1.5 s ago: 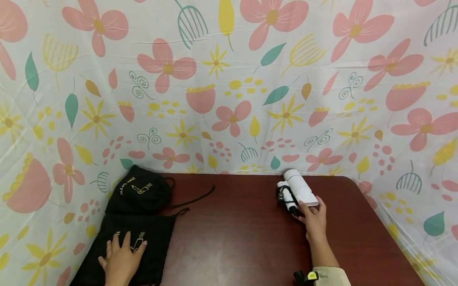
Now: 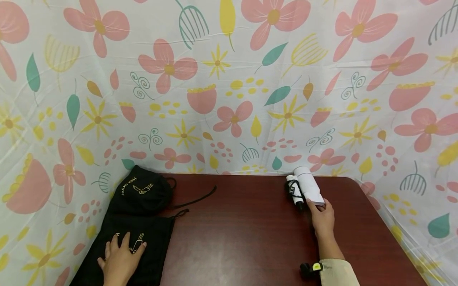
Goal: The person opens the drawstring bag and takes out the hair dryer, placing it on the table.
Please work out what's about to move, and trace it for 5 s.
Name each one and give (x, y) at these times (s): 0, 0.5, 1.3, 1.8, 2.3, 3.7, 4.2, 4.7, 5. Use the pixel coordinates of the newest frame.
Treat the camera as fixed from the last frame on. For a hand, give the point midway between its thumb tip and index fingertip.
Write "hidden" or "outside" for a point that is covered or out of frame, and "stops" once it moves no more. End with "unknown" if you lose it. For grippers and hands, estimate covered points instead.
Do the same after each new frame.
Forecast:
black drawstring hair dryer bag: (141, 192) (141, 192) (141, 192) (141, 192) (141, 192) (144, 191) (147, 191) (151, 191) (153, 190)
left hand: (145, 238) (145, 238) (146, 230) (153, 216) (159, 203) (165, 198) (169, 198) unknown

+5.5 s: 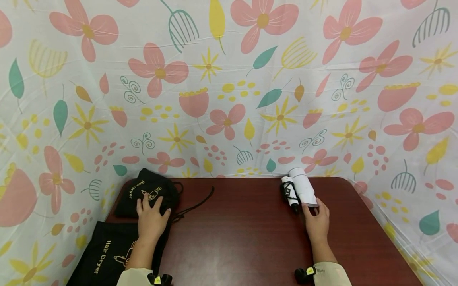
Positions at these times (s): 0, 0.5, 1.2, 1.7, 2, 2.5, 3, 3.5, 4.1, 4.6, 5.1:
black drawstring hair dryer bag: (149, 196) (156, 196) (166, 196) (172, 196) (176, 196) (182, 197) (186, 198) (191, 198) (196, 199) (202, 200) (207, 201)
left hand: (173, 203) (178, 203) (188, 205) (194, 206) (197, 207) (201, 209) (204, 210) (208, 212) (213, 213) (218, 215) (222, 215)

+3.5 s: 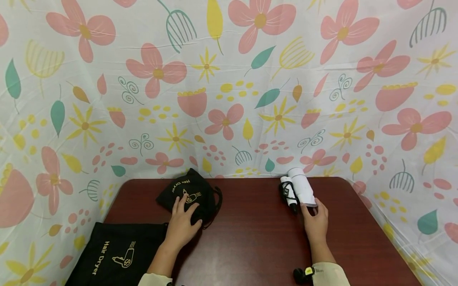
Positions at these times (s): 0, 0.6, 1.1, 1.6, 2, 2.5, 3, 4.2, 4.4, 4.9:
black drawstring hair dryer bag: (190, 199) (195, 199) (200, 200) (205, 201) (209, 202) (214, 201) (220, 200) stops
left hand: (207, 212) (212, 214) (217, 215) (221, 216) (224, 216) (229, 217) (233, 217) (228, 213) (226, 216) (227, 225)

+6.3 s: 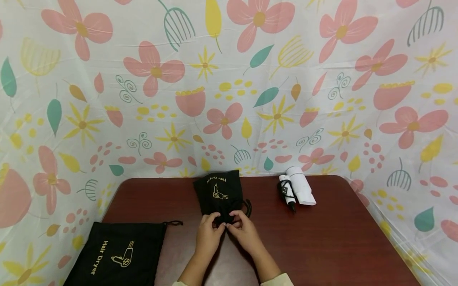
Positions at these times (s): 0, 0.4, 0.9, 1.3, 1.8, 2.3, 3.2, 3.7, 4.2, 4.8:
right hand: (235, 220) (236, 218) (237, 219) (238, 219) (238, 219) (239, 218) (243, 216) (240, 216) (241, 217) (244, 215)

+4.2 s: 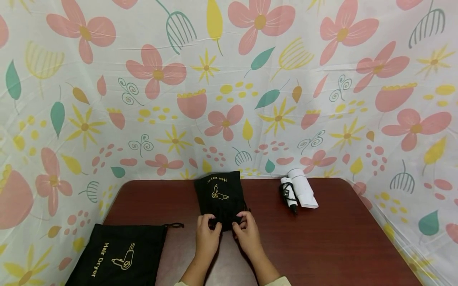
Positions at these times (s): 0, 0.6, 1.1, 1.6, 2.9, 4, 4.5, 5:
left hand: (225, 220) (223, 218) (220, 217) (218, 216) (217, 220) (214, 218) stops
right hand: (242, 220) (246, 218) (248, 216) (250, 215) (249, 215) (255, 215) stops

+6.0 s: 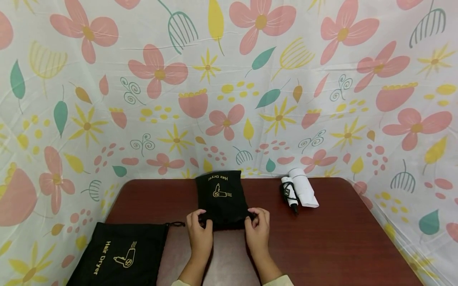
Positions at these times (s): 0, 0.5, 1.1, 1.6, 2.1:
left hand: (215, 216) (220, 215) (223, 216) (227, 219) (232, 220)
right hand: (255, 214) (242, 221) (233, 220) (241, 216) (246, 212)

